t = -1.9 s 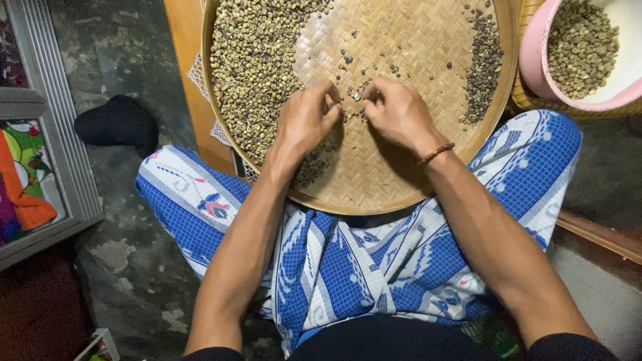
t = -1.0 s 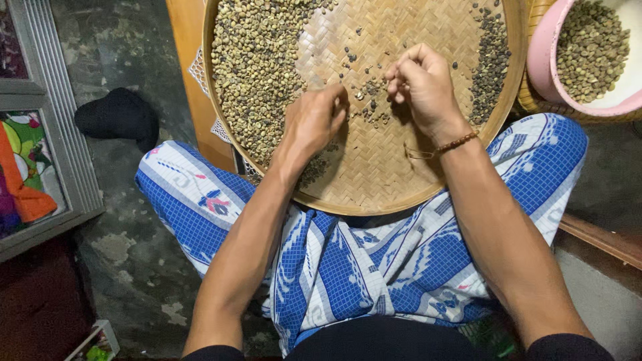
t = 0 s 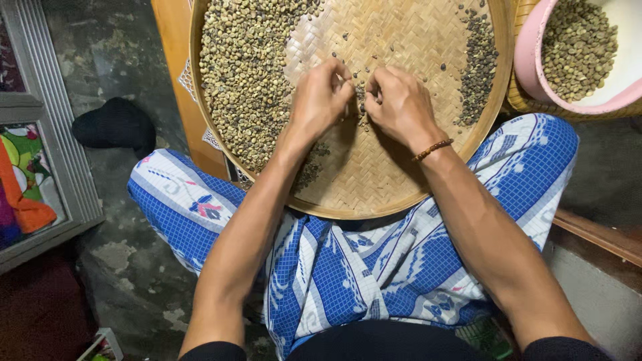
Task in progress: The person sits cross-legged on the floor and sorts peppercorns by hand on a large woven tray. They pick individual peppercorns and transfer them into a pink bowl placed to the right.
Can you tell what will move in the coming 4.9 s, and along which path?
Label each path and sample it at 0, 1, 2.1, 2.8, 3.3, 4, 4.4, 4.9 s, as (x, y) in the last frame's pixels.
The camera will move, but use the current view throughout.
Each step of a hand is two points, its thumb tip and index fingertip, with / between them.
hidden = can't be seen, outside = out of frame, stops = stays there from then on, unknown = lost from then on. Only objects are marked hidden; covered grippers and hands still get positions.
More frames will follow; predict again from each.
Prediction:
left hand: (344, 83)/(345, 77) (331, 77)/(329, 80) (320, 71)/(321, 73) (335, 83)/(333, 84) (321, 72)/(323, 75) (329, 126)/(327, 130) (323, 130)/(321, 134) (336, 92)/(348, 99)
right hand: (370, 94)/(376, 91) (378, 78)/(377, 79) (377, 85)/(380, 83) (374, 83)/(373, 82) (368, 84)/(370, 86) (380, 92)/(382, 91) (404, 79)/(408, 84) (401, 87)/(404, 92)

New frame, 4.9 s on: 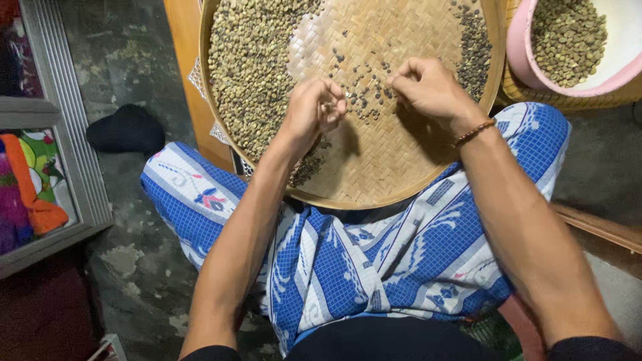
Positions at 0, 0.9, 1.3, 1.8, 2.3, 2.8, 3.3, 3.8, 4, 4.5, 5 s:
scattered dark peppercorns: (367, 94) (367, 94) (367, 94) (374, 90) (416, 82) (420, 78) (424, 78) (432, 73) (454, 64) (471, 68) (471, 68)
left hand: (330, 87)/(342, 93) outside/(628, 25) (387, 10)/(398, 22) (286, 65)/(298, 69) (290, 74)/(297, 76) (295, 76)/(301, 79) (304, 78)/(312, 81) (306, 71)/(315, 73) (315, 68)/(319, 70) (346, 42)/(354, 41) (383, 56)/(387, 54)
right hand: (392, 82)/(396, 87) (619, 50)/outside (418, 79)/(446, 43) (360, 104)/(388, 59) (325, 127)/(327, 84) (347, 105)/(369, 61) (370, 84)/(407, 39) (340, 74)/(354, 34) (393, 59)/(422, 23) (358, 90)/(367, 47) (394, 88)/(408, 44)

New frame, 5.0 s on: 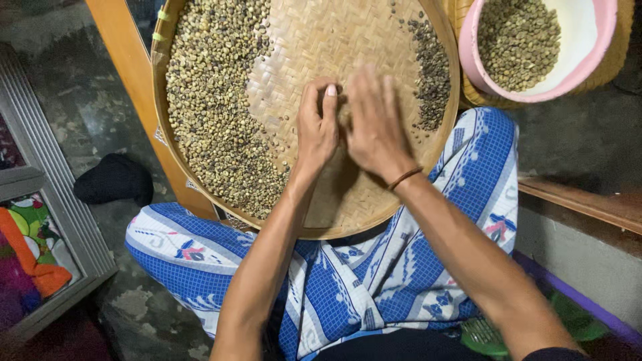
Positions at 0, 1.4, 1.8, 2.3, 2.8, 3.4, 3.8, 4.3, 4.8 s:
small batch of mixed light and dark peppercorns: hidden (218, 152) (261, 132) (275, 123) (289, 124) (291, 122) (292, 125) (291, 129) (284, 126)
left hand: (332, 89)/(337, 84) (236, 122)/(243, 110) (289, 115)/(286, 92) (305, 117)/(295, 90) (279, 99)/(275, 72) (227, 103)/(263, 91) (248, 127)/(253, 122) (270, 152)/(269, 155) (276, 133)/(273, 132)
right hand: (352, 113)/(357, 69) (280, 111)/(273, 100) (326, 113)/(327, 87) (331, 112)/(331, 88) (307, 97)/(307, 61) (297, 185)/(294, 122) (298, 120)/(320, 66) (308, 121)/(326, 77) (302, 145)/(293, 115)

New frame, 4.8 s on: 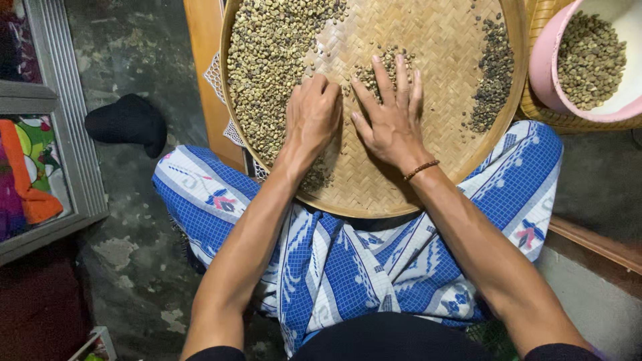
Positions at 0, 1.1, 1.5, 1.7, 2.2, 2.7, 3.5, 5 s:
left hand: (337, 95)/(335, 94) (344, 93)/(340, 89) (348, 93)/(344, 89) (331, 83)/(329, 80) (342, 85)/(339, 81) (333, 74)/(331, 78) (362, 115)/(359, 110) (365, 123)/(359, 117)
right hand: (354, 116)/(356, 83) (361, 95)/(368, 89) (366, 78)/(370, 72) (356, 79)/(360, 75) (402, 58)/(405, 54) (363, 96)/(369, 91) (385, 114)/(382, 104) (415, 102)/(418, 101)

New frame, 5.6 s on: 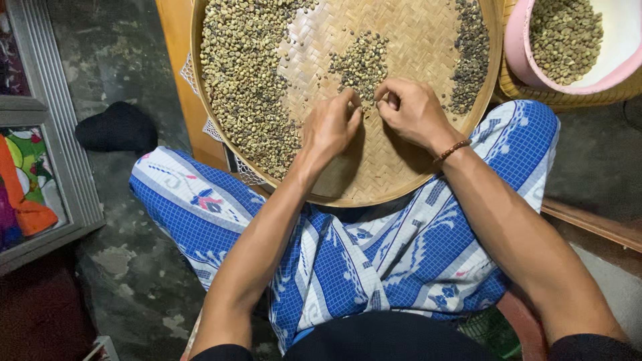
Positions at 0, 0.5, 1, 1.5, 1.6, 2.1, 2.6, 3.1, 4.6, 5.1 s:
left hand: (356, 110)/(355, 106) (353, 105)/(349, 104) (359, 118)/(348, 115) (346, 98)/(337, 96) (344, 103)/(339, 100) (350, 107)/(347, 106) (342, 94)/(342, 94) (349, 102)/(346, 95) (326, 79)/(326, 84) (340, 100)/(337, 96)
right hand: (383, 103)/(379, 100) (372, 104)/(375, 99) (379, 90)/(382, 89) (365, 102)/(369, 99) (374, 87)/(373, 90) (368, 112)/(369, 108) (368, 104)/(369, 104) (369, 104)/(364, 87) (370, 93)/(370, 93) (360, 98)/(357, 91)

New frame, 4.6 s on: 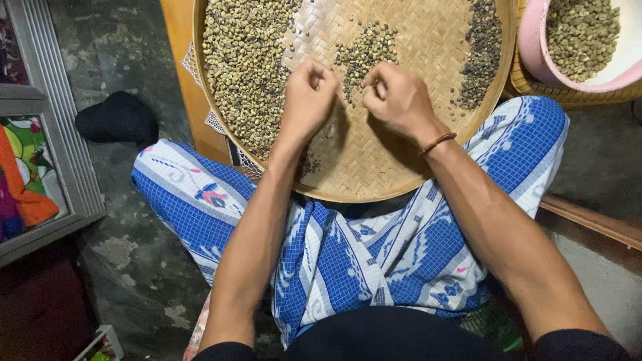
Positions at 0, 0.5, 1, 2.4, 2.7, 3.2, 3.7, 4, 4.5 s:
left hand: (330, 73)/(330, 78) (344, 95)/(341, 91) (344, 95)/(340, 92) (349, 102)/(342, 94) (338, 84)/(331, 82) (350, 91)/(348, 96) (345, 78)/(342, 85) (345, 100)/(345, 96) (347, 87)/(346, 84)
right hand: (375, 88)/(374, 89) (364, 93)/(361, 86) (370, 90)/(373, 86) (361, 95)/(366, 92) (374, 88)/(375, 85) (388, 88)/(386, 89) (373, 94)/(374, 89) (367, 94)/(373, 91) (403, 66)/(407, 68)

